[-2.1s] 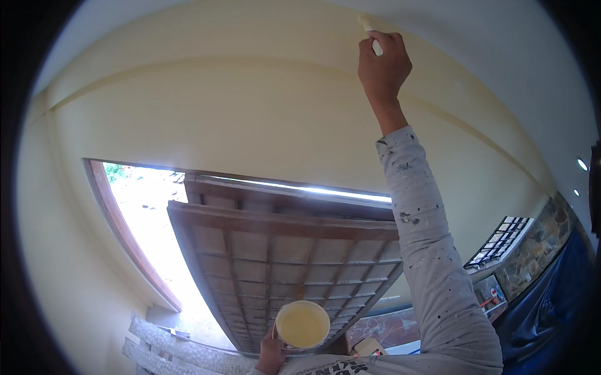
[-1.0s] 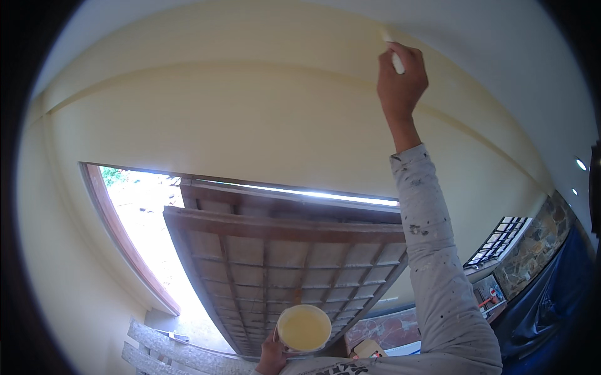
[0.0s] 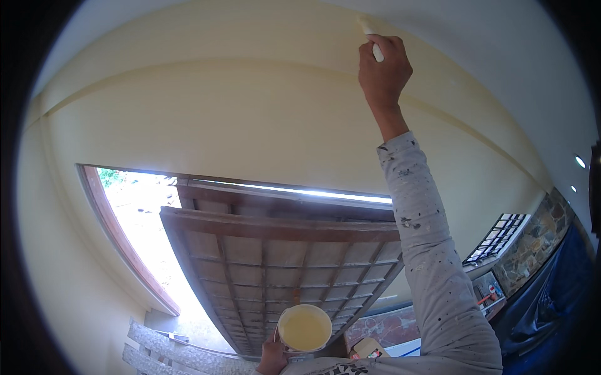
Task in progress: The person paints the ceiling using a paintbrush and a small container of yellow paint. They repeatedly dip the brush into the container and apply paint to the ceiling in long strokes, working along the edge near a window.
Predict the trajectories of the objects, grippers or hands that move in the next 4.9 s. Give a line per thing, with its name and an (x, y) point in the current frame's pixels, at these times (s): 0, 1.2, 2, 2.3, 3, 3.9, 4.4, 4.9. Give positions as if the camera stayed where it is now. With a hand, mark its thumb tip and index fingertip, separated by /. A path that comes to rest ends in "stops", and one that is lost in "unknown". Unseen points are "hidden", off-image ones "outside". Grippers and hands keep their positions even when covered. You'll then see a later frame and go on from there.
white-handled paintbrush: (370, 35) (409, 49) (416, 58) (418, 57) (438, 66) (468, 87) (447, 80) (434, 70)
small white pail of yellow paint: (305, 329) (306, 329) (307, 328) (309, 328) (310, 328) (315, 327) stops
left hand: (286, 347)/(284, 324) (289, 343)/(287, 324) (305, 351)/(293, 334) (304, 352)/(293, 337) (304, 352)/(293, 340) (309, 352)/(301, 345) (311, 352)/(308, 338) (308, 344)/(306, 333)
right hand: (368, 44)/(369, 38) (407, 57)/(409, 52) (415, 66)/(416, 59) (415, 65)/(415, 58) (438, 76)/(437, 69) (467, 94)/(468, 89) (444, 85)/(447, 80) (426, 75)/(431, 74)

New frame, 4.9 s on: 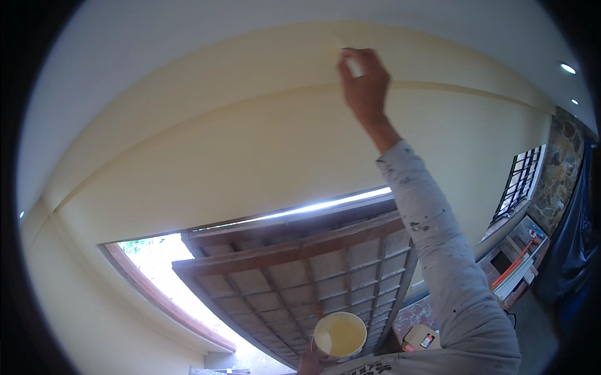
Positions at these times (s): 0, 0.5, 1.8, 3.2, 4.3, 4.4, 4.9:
white-handled paintbrush: (345, 50) (430, 57) (388, 43) (399, 49) (349, 46) (350, 47) (367, 42)
small white pail of yellow paint: (340, 336) (343, 334) (352, 332) stops
left hand: (334, 354)/(333, 344) (342, 356)/(334, 344) (351, 355)/(343, 347) (348, 353)/(342, 346) (345, 353)/(340, 343) (345, 354)/(340, 343) (340, 353)/(336, 341)
right hand: (339, 60)/(343, 55) (435, 59)/(433, 56) (391, 52)/(389, 46) (404, 58)/(402, 51) (353, 55)/(350, 50) (354, 56)/(351, 50) (370, 52)/(368, 46)

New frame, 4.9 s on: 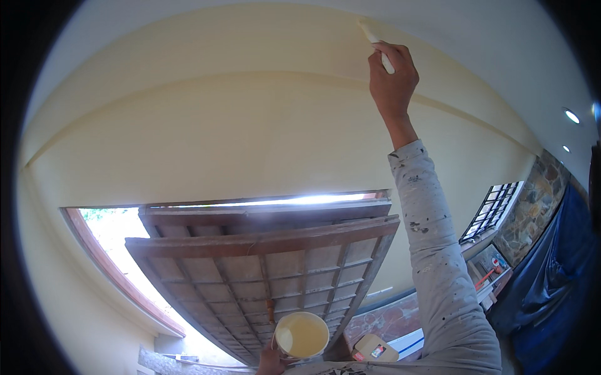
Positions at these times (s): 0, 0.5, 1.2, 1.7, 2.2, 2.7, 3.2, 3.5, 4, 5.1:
white-handled paintbrush: (375, 41) (393, 47) (415, 58) (436, 66) (418, 62) (354, 47) (419, 62) (245, 41) (235, 39) (409, 276)
small white pail of yellow paint: (301, 336) (303, 336) (304, 335) (305, 336) (303, 337) (299, 337) (293, 340) (285, 342) (262, 343) (292, 349)
left hand: (290, 356)/(287, 344) (297, 358)/(288, 348) (302, 358)/(294, 349) (301, 356)/(294, 342) (295, 362)/(289, 340) (292, 361)/(285, 339) (291, 363)/(283, 341) (284, 364)/(273, 342) (262, 361)/(247, 341) (273, 348)/(279, 337)
right hand: (375, 52)/(374, 45) (395, 58)/(393, 51) (417, 66)/(415, 60) (438, 73)/(438, 69) (422, 73)/(425, 65) (360, 59)/(364, 53) (416, 68)/(418, 64) (242, 50)/(245, 44) (224, 48)/(226, 42) (423, 296)/(420, 284)

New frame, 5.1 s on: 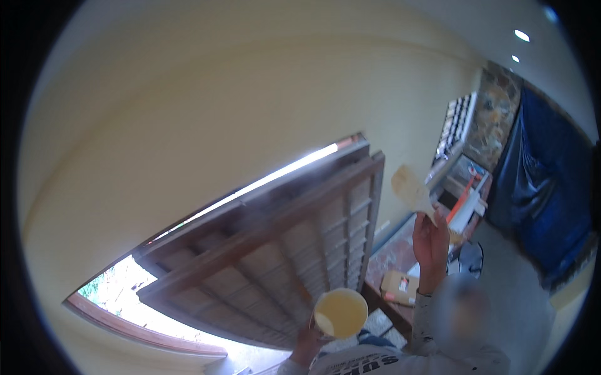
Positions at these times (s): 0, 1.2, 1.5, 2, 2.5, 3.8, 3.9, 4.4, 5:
white-handled paintbrush: (420, 199) (479, 248) (476, 248) (471, 250) (469, 252) (468, 250) (470, 244) (472, 232) (469, 247)
small white pail of yellow paint: (341, 314) (353, 300) (353, 308) (343, 318) (350, 316) (363, 317) (370, 313) (387, 297) (385, 305)
left hand: (324, 322)/(323, 309) (345, 311)/(339, 302) (344, 317)/(337, 309) (335, 334)/(323, 320) (343, 331)/(332, 316) (356, 330)/(348, 318) (362, 327)/(353, 314) (383, 315)/(370, 301) (377, 321)/(366, 305)
right hand: (439, 211)/(432, 202) (489, 262)/(486, 258) (487, 263)/(484, 259) (484, 263)/(481, 259) (483, 262)/(478, 259) (483, 258)/(478, 255) (484, 252)/(479, 249) (486, 237)/(481, 234) (482, 253)/(478, 250)

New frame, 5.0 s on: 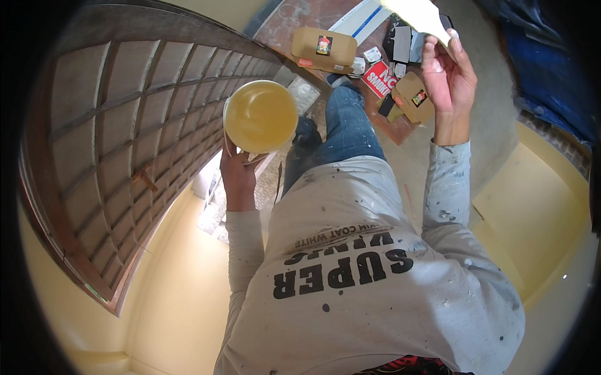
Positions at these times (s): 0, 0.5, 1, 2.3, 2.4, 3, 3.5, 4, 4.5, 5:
white-handled paintbrush: (422, 17) (289, 124) (301, 127) (310, 117) (309, 115) (290, 88) (265, 100) (289, 114) (275, 149) (278, 129)
small white pail of yellow paint: (261, 117) (259, 118) (261, 117) (283, 106) (286, 105) (292, 93) (280, 98) (248, 124) (242, 127) (234, 131)
left hand: (249, 157)/(234, 126) (244, 157)/(236, 128) (244, 155)/(237, 121) (258, 142)/(254, 106) (263, 140)/(259, 104) (270, 127)/(257, 93) (262, 128)/(246, 102) (240, 166)/(225, 137) (233, 166)/(219, 141) (230, 173)/(214, 147)
right hand: (458, 46)/(446, 32) (321, 124)/(313, 118) (319, 130)/(314, 124) (316, 127)/(316, 120) (318, 125)/(318, 118) (298, 91)/(295, 82) (267, 102)/(268, 97) (296, 114)/(295, 115) (290, 168)/(281, 165) (291, 118)/(287, 122)

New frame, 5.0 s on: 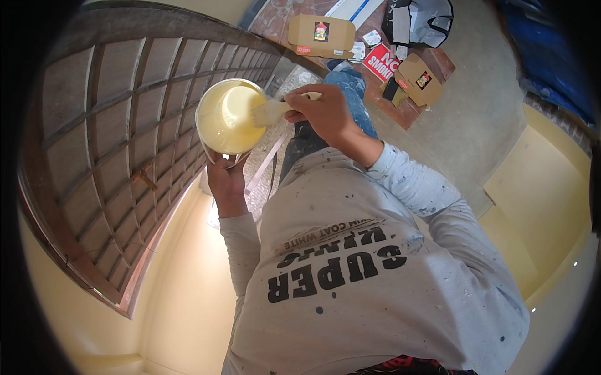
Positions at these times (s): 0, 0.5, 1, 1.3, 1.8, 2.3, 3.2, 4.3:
white-handled paintbrush: (276, 109) (265, 101) outside hidden hidden hidden hidden hidden
small white pail of yellow paint: (232, 116) (222, 118) (209, 145) (205, 155) (213, 174) (215, 187) (216, 178) (218, 171)
left hand: (229, 160)/(213, 134) (225, 163)/(206, 142) (243, 165)/(215, 157) (240, 164)/(215, 163) (243, 182)/(227, 184) (237, 182)/(224, 185) (243, 189)/(231, 190) (249, 177)/(234, 179)

